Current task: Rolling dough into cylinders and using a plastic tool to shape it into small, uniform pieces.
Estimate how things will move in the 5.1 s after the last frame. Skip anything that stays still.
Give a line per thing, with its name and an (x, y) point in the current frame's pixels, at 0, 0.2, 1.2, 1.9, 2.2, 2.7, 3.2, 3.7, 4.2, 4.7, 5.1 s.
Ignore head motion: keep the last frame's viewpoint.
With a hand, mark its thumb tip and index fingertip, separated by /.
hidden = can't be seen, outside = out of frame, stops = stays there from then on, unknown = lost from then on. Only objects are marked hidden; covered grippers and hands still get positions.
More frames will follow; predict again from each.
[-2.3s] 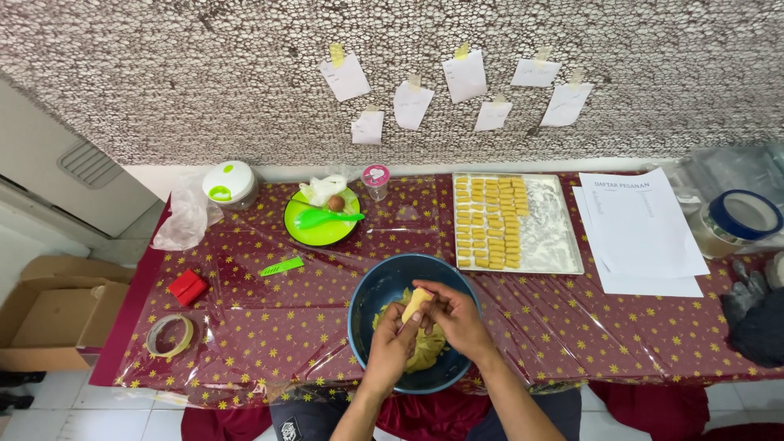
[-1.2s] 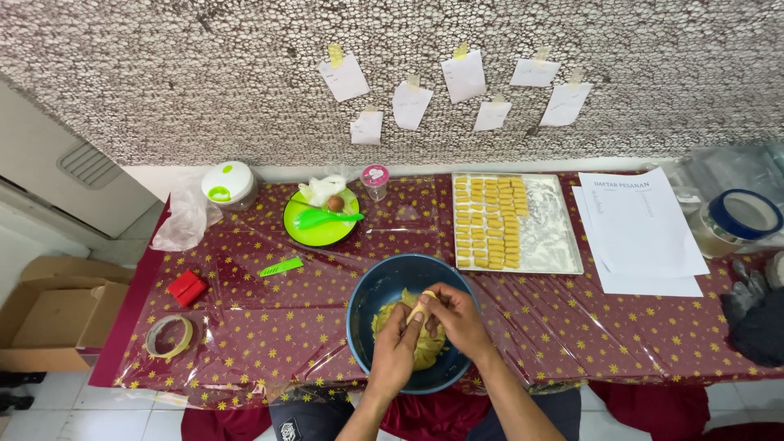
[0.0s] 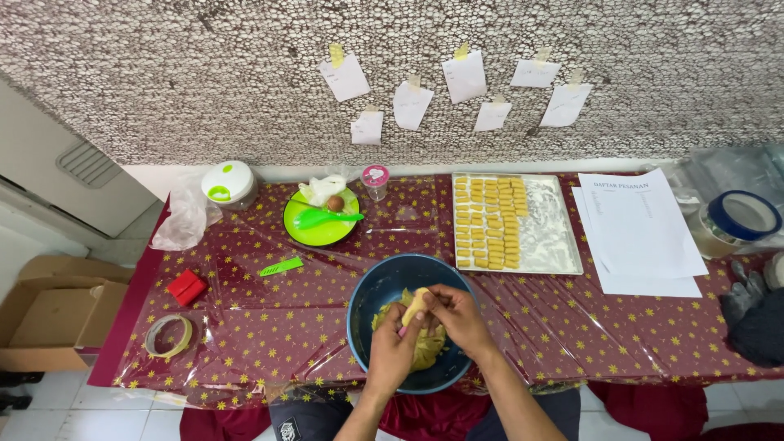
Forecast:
pink plastic dough mold: (403, 330) hidden hidden hidden hidden hidden (401, 331) (402, 303) (403, 318) (408, 308) (409, 307)
left hand: (421, 313)/(418, 324) (420, 313)/(421, 321) (417, 310)/(414, 327) (419, 312)/(414, 331) (418, 311)/(415, 329) (418, 312)/(415, 330) (417, 310)/(412, 331) (401, 302)/(399, 325) (395, 302)/(402, 319) (400, 304)/(408, 322) (403, 306)/(415, 314)
right hand: (422, 299)/(415, 304) (419, 301)/(414, 302) (424, 298)/(420, 305) (425, 295)/(424, 306) (430, 291)/(424, 306) (424, 295)/(425, 309) (425, 291)/(425, 308) (421, 297)/(421, 299) (414, 301)/(414, 304) (412, 308)/(416, 309) (415, 304)/(419, 279)

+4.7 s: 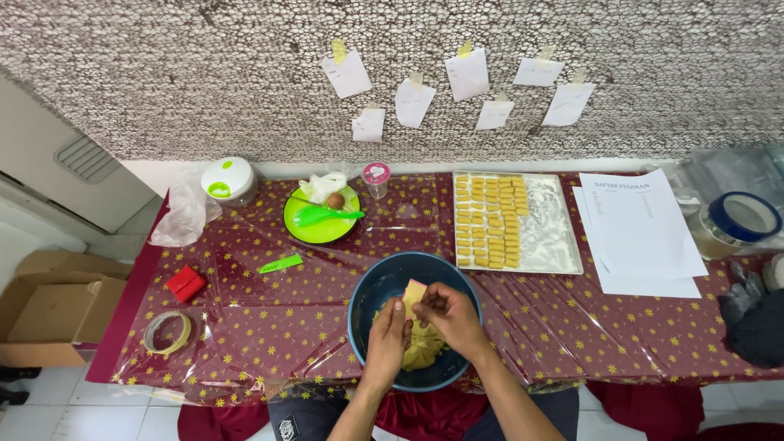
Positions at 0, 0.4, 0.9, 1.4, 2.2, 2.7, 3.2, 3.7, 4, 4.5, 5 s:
pink plastic dough mold: (408, 306) (409, 306) (409, 315) (408, 324) (421, 305) (418, 307) (410, 326) (418, 312) (412, 303) (414, 313) (417, 314)
left hand: (400, 303)/(408, 320) (403, 305)/(415, 313) (403, 301)/(412, 319) (405, 308)/(418, 309) (423, 314)/(432, 300) (415, 307)/(429, 307) (405, 303)/(421, 326) (414, 314)/(416, 293) (410, 317)/(421, 295) stops
right hand: (412, 307)/(416, 308) (416, 303)/(419, 278) (410, 312)/(410, 285) (418, 300)/(416, 283) (420, 295)/(424, 288) (422, 295)/(421, 284) (420, 297)/(420, 287) (430, 287)/(427, 279) (409, 313)/(419, 268) (413, 305)/(422, 275) (412, 309)/(424, 278)

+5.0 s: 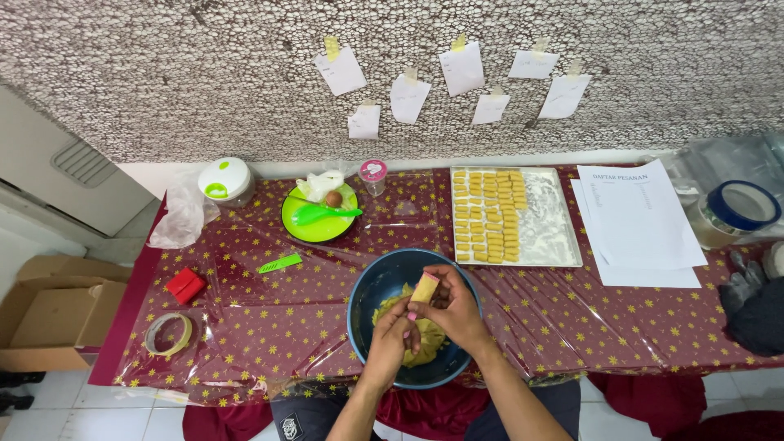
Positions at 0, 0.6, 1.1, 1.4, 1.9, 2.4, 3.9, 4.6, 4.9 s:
small yellow dough piece: (424, 289) (427, 285) (426, 289) (428, 292) (428, 289) (432, 294) (505, 228) hidden hidden
left hand: (412, 315)/(423, 295) (406, 318)/(426, 300) (402, 315)/(423, 306) (403, 314)/(423, 310) (401, 314)/(422, 310) (402, 317)/(422, 316) (405, 314)/(426, 320) stops
right hand: (411, 306)/(422, 274) (417, 296)/(422, 276) (423, 293)/(424, 280) (424, 292)/(427, 282) (424, 292)/(425, 282) (433, 287)/(435, 287) (506, 231)/(505, 225) (526, 212)/(522, 208) (526, 216)/(521, 212)

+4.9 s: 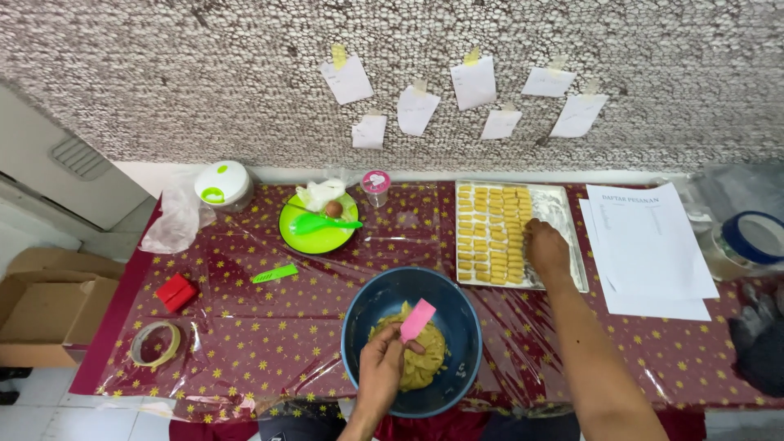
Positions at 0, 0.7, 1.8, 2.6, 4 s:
pink plastic dough mold: (416, 320) (380, 298) (388, 295) (401, 302) (399, 298)
small yellow dough piece: hidden hidden (408, 322) (423, 309) hidden
left hand: (400, 339)/(420, 351) (377, 317)/(386, 312) (403, 331)/(404, 314) (410, 336)/(406, 328) (359, 369)/(369, 294)
right hand: (531, 236)/(526, 231) (417, 317)/(401, 307) (411, 323)/(396, 299) (413, 307)/(413, 298) (350, 431)/(320, 334)

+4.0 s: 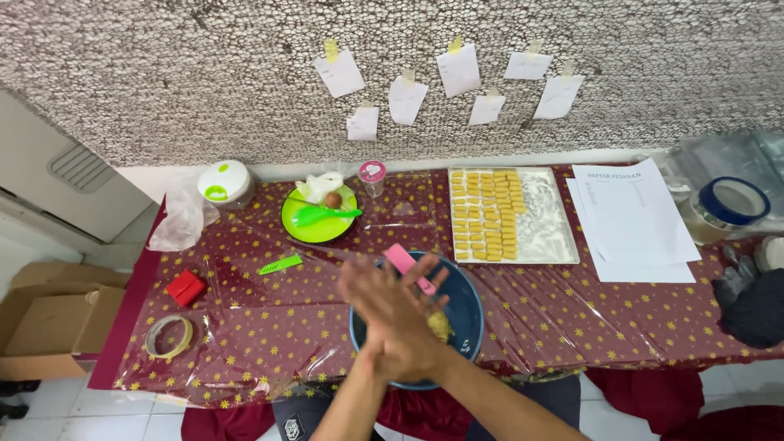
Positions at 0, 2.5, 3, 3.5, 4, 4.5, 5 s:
pink plastic dough mold: (403, 261) hidden (415, 272) (397, 256) (398, 250) (409, 258) (425, 274)
left hand: (371, 325)/(376, 262) (393, 278)/(425, 251) (384, 307)/(395, 254) (388, 266)/(424, 247) (369, 285)/(411, 245) (381, 272)/(410, 246) (404, 275)/(437, 261)
right hand: (368, 376)/(333, 296) (424, 313)/(439, 269) (364, 348)/(357, 269) (371, 361)/(348, 276) (370, 389)/(337, 299) (368, 385)/(333, 301) (371, 347)/(352, 259)

